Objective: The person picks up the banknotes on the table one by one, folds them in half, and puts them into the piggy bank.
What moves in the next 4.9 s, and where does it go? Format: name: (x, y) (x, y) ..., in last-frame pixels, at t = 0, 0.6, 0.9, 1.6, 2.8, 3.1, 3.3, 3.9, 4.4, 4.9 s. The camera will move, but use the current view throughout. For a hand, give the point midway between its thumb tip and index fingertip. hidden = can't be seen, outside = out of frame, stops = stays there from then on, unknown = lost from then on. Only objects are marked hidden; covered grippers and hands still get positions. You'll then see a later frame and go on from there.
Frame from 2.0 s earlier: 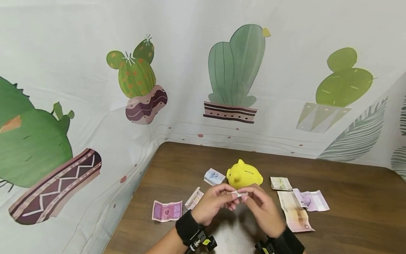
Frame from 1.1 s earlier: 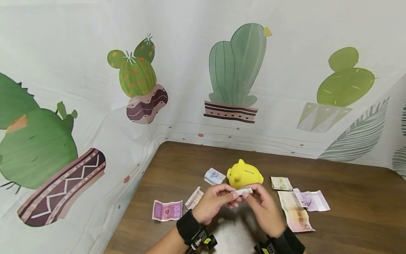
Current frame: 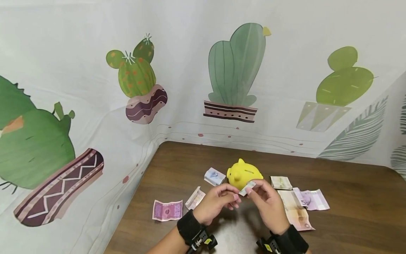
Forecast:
folded pale green banknote: (247, 188) (257, 168) (255, 168) (250, 168) (249, 168) (250, 168) (251, 168) stops
right hand: (245, 187) (252, 166) (250, 164) (246, 167) (244, 167) (246, 167) (247, 168) (249, 167) (250, 171) (251, 172)

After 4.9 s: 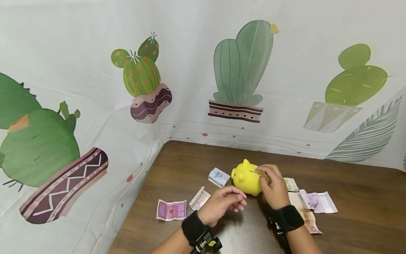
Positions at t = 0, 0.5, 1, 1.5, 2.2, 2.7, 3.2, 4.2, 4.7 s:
small magenta banknote: (172, 210) (172, 210) (172, 210) (172, 210) (172, 210) (172, 210) (170, 214) (170, 205) (185, 198)
left hand: (242, 197) (241, 197) (233, 188) (218, 174) (172, 172) (160, 189) (164, 201) (164, 195) (179, 188)

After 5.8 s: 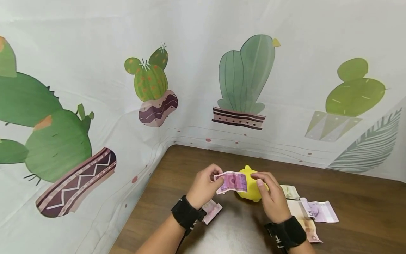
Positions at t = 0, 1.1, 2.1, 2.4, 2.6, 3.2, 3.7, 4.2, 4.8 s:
small magenta banknote: (232, 181) (244, 187) (240, 182) (241, 183) (241, 183) (241, 185) (244, 185) stops
left hand: (220, 177) (237, 177) (233, 173) (235, 174) (235, 175) (235, 178) (238, 180) (242, 182) (242, 185)
right hand: (251, 178) (247, 184) (243, 183) (241, 185) (240, 186) (239, 187) (241, 186) (244, 187) (245, 187)

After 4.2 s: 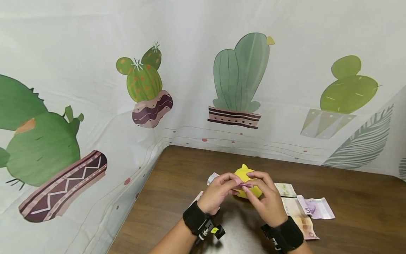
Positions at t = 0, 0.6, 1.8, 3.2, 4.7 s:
left hand: (239, 182) (239, 185) (237, 184) (239, 183) (242, 189)

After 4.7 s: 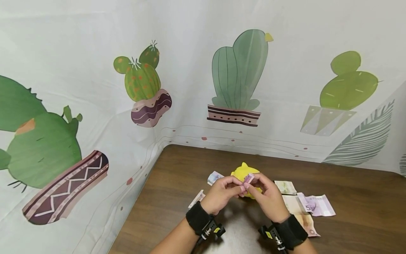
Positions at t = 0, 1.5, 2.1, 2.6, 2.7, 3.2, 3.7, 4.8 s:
small magenta banknote: (248, 180) (257, 174) (254, 174) (254, 174) (254, 174) (254, 174) (254, 174) hidden
left hand: (242, 188) (238, 180) (240, 183) stops
right hand: (244, 183) (253, 174) (251, 174) (251, 175) (251, 175) (251, 174) (249, 177) (253, 177)

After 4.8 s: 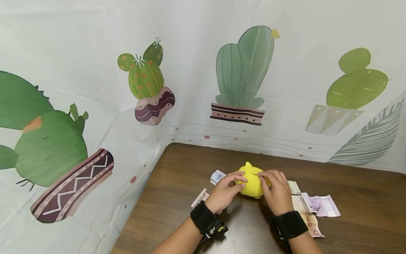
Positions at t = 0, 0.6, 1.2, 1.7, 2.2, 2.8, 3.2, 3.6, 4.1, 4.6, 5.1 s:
pale pink banknote: (200, 198) (200, 198) (200, 198) (200, 198) (200, 198) (200, 198) (200, 198) (207, 206) (208, 206) (210, 201) (219, 193)
left hand: (243, 183) (243, 183) (242, 181) (233, 173) (220, 164) (208, 173) (203, 186) (202, 192) (198, 195) (199, 188) (206, 179)

